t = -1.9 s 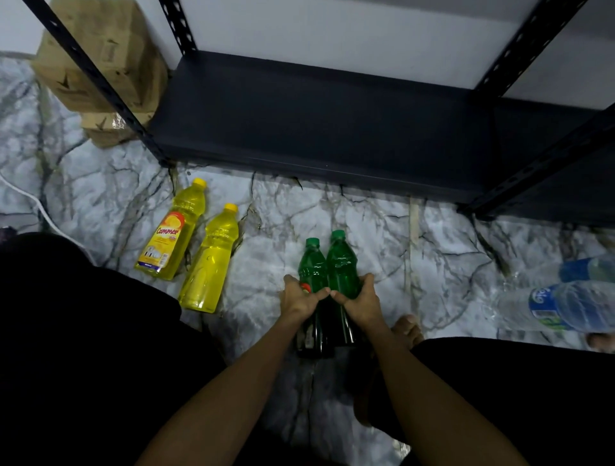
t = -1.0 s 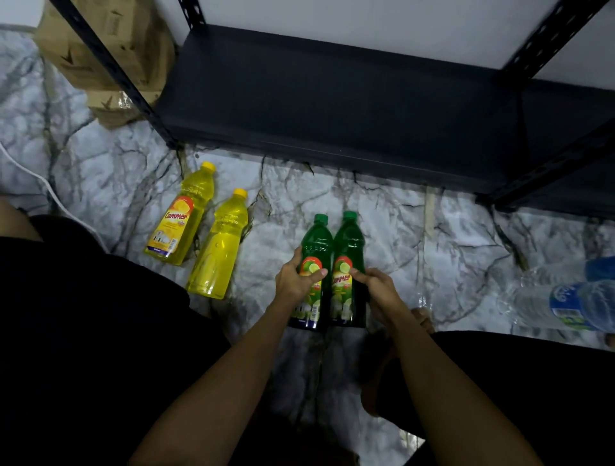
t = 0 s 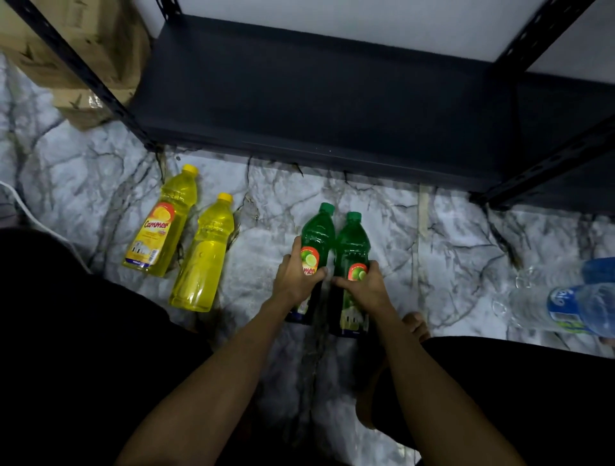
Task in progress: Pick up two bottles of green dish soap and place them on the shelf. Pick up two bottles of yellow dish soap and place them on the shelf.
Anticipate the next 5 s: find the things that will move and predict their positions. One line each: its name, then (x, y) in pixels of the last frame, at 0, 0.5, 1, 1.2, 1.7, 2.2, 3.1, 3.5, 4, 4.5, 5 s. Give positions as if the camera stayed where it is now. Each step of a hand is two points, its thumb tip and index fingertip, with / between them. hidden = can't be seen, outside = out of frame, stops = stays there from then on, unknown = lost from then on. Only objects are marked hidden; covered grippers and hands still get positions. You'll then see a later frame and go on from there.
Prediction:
green dish soap bottle: (312, 263) (325, 175) outside hidden hidden hidden hidden hidden hidden hidden hidden
green dish soap bottle: (352, 275) (387, 194) hidden hidden hidden hidden hidden hidden hidden hidden hidden
left hand: (330, 268)/(302, 237) (359, 188)/(302, 117) unknown
right hand: (332, 281)/(358, 265) (356, 202)/(398, 175) unknown

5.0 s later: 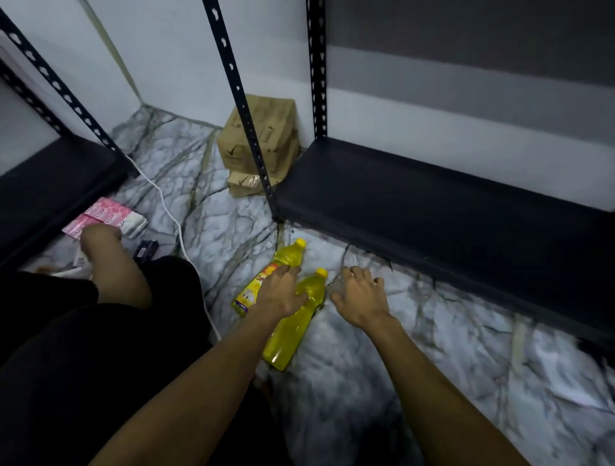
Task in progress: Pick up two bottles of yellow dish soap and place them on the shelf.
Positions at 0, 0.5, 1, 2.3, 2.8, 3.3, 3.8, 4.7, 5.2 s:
yellow dish soap bottle: (267, 279) (272, 270) (311, 298) (379, 381) (383, 381) (432, 326) hidden hidden outside
yellow dish soap bottle: (296, 320) (294, 307) (327, 326) (417, 400) (424, 403) (505, 367) hidden hidden hidden
left hand: (308, 297)/(297, 272) (283, 288)/(278, 257) (316, 314)/(310, 280) (393, 395)/(371, 365) (399, 396)/(370, 352) (446, 334)/(417, 276) unknown
right hand: (332, 288)/(343, 269) (292, 290)/(311, 275) (324, 307)/(343, 287) (437, 398)/(430, 394) (405, 388)/(425, 393) (461, 323)/(481, 316) outside unknown

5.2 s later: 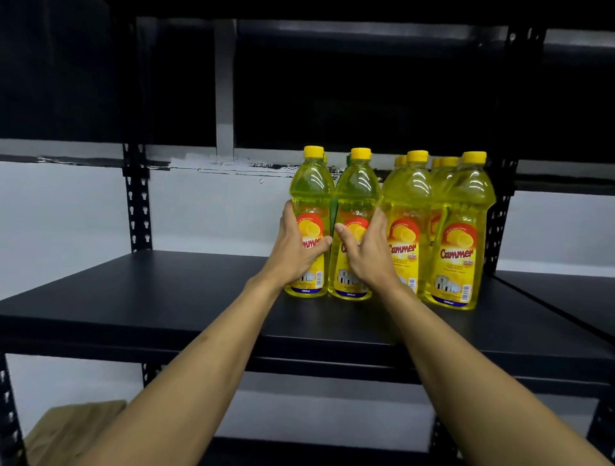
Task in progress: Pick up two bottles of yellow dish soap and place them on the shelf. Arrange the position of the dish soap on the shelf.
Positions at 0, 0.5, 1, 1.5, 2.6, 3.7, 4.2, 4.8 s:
yellow dish soap bottle: (310, 223) (310, 222) (309, 227) (309, 227) (309, 227) (305, 229) (229, 224) (167, 210)
left hand: (333, 237)/(300, 200) (327, 264)/(294, 227) (311, 374)/(293, 325) outside (284, 342)/(267, 284) (311, 268)/(287, 226) (182, 271)/(175, 263) (136, 271)/(127, 260)
right hand: (339, 224)/(376, 204) (338, 256)/(381, 225) (340, 374)/(355, 331) outside (311, 332)/(342, 290) (281, 217)/(331, 189) (204, 215)/(237, 203) (145, 206)/(174, 195)

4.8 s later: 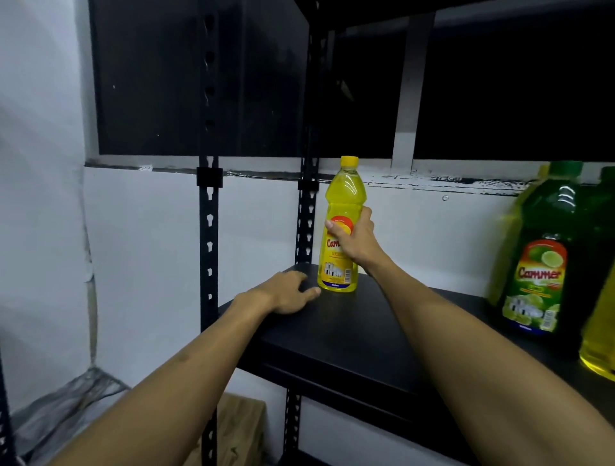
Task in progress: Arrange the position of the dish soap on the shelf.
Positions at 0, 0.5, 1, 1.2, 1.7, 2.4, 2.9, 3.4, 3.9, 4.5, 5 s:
yellow dish soap bottle: (342, 226) (333, 219) (332, 219) (332, 219) (337, 219) stops
yellow dish soap bottle: (603, 336) (603, 336) (603, 336) (603, 336) (603, 336) outside outside (490, 257) (364, 235) (325, 226) (322, 225)
left hand: (319, 290)/(304, 275) (320, 293)/(308, 281) (319, 292)/(304, 279) (321, 292)/(313, 277) (438, 265)/(424, 234) outside outside (418, 286)/(397, 258) (321, 300)/(306, 288) stops
right hand: (329, 221)/(353, 210) (318, 215)/(345, 206) (319, 217)/(351, 208) (323, 226)/(355, 209) (433, 226)/(469, 198) outside outside (460, 231)/(502, 206) (346, 216)/(381, 194) (309, 211)/(341, 189) (307, 210)/(338, 186)

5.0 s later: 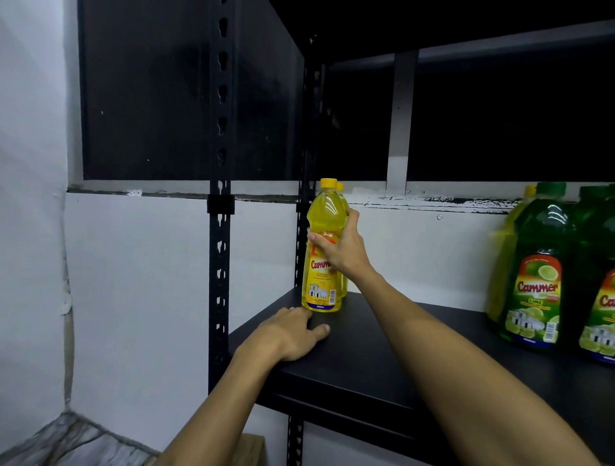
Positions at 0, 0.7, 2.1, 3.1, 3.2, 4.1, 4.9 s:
yellow dish soap bottle: outside outside outside (350, 259) (341, 257) (316, 252) (317, 253)
left hand: (329, 323)/(312, 313) (376, 314)/(362, 292) outside (351, 281)/(328, 252) (335, 302)/(322, 280) (316, 332)/(303, 319) (407, 301)/(380, 272)
right hand: (310, 233)/(339, 209) (414, 252)/(437, 219) outside (343, 233)/(359, 210) (333, 231)/(349, 209) (309, 228)/(326, 204) (444, 244)/(463, 216)

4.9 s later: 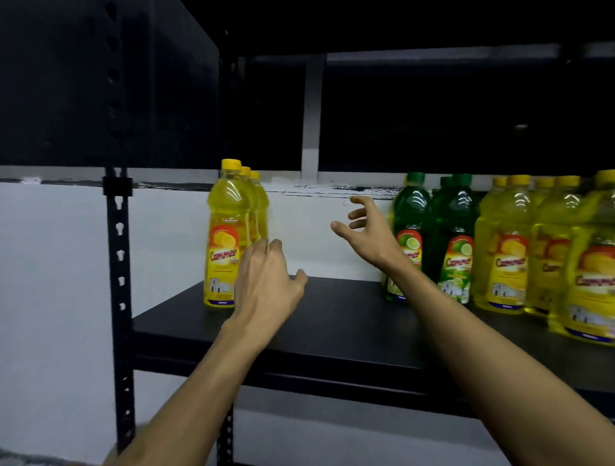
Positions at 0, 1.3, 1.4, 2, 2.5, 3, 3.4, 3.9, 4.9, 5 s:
green dish soap bottle: (409, 235) (370, 241) (354, 239) (306, 234) (301, 230) (304, 228) stops
green dish soap bottle: (456, 242) (456, 242) (456, 242) (456, 242) (456, 242) (456, 242) (456, 242) (456, 242) (449, 245) (440, 245)
left hand: (299, 269)/(279, 247) (381, 257)/(355, 237) (367, 258)/(340, 238) (302, 306)/(287, 288) (302, 306)/(290, 299) (302, 306)/(292, 296) (301, 305)/(291, 298) (331, 292)/(324, 270) (456, 259)/(435, 222) (449, 259)/(426, 220)
right hand: (333, 222)/(351, 199) (362, 227)/(386, 201) (347, 226)/(370, 201) (300, 221)/(320, 198) (295, 220)/(313, 197) (302, 220)/(315, 199) (303, 221)/(318, 198) (357, 211)/(373, 188) (437, 221)/(466, 202) (428, 222)/(458, 200)

